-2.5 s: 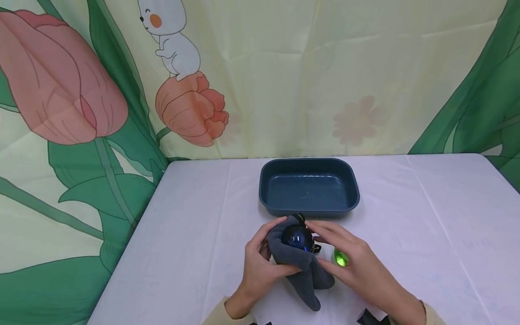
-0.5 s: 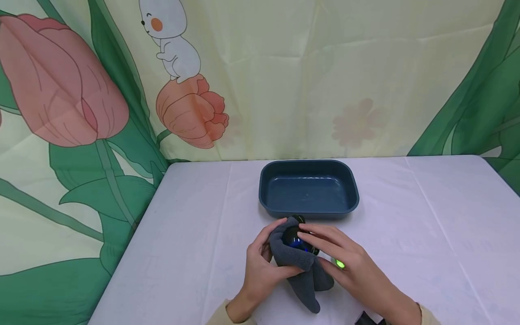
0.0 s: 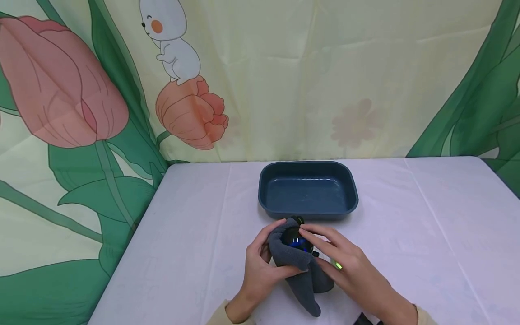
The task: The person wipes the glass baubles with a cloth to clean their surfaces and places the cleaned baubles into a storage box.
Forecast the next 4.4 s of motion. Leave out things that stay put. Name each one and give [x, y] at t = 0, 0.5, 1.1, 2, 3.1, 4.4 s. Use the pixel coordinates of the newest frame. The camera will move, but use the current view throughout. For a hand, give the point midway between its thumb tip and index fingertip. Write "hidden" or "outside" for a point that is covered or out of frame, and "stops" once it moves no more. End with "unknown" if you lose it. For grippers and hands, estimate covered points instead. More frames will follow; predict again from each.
blue glass ball: [297, 241] [295, 239] [299, 242] [305, 241] [307, 214] [311, 192]
dark gray cloth: [299, 265] [297, 264] [300, 268] [298, 265] [282, 262] [285, 267]
left hand: [297, 241] [296, 240] [298, 242] [297, 240] [280, 240] [286, 247]
right hand: [307, 247] [310, 246] [312, 250] [312, 244] [311, 219] [313, 193]

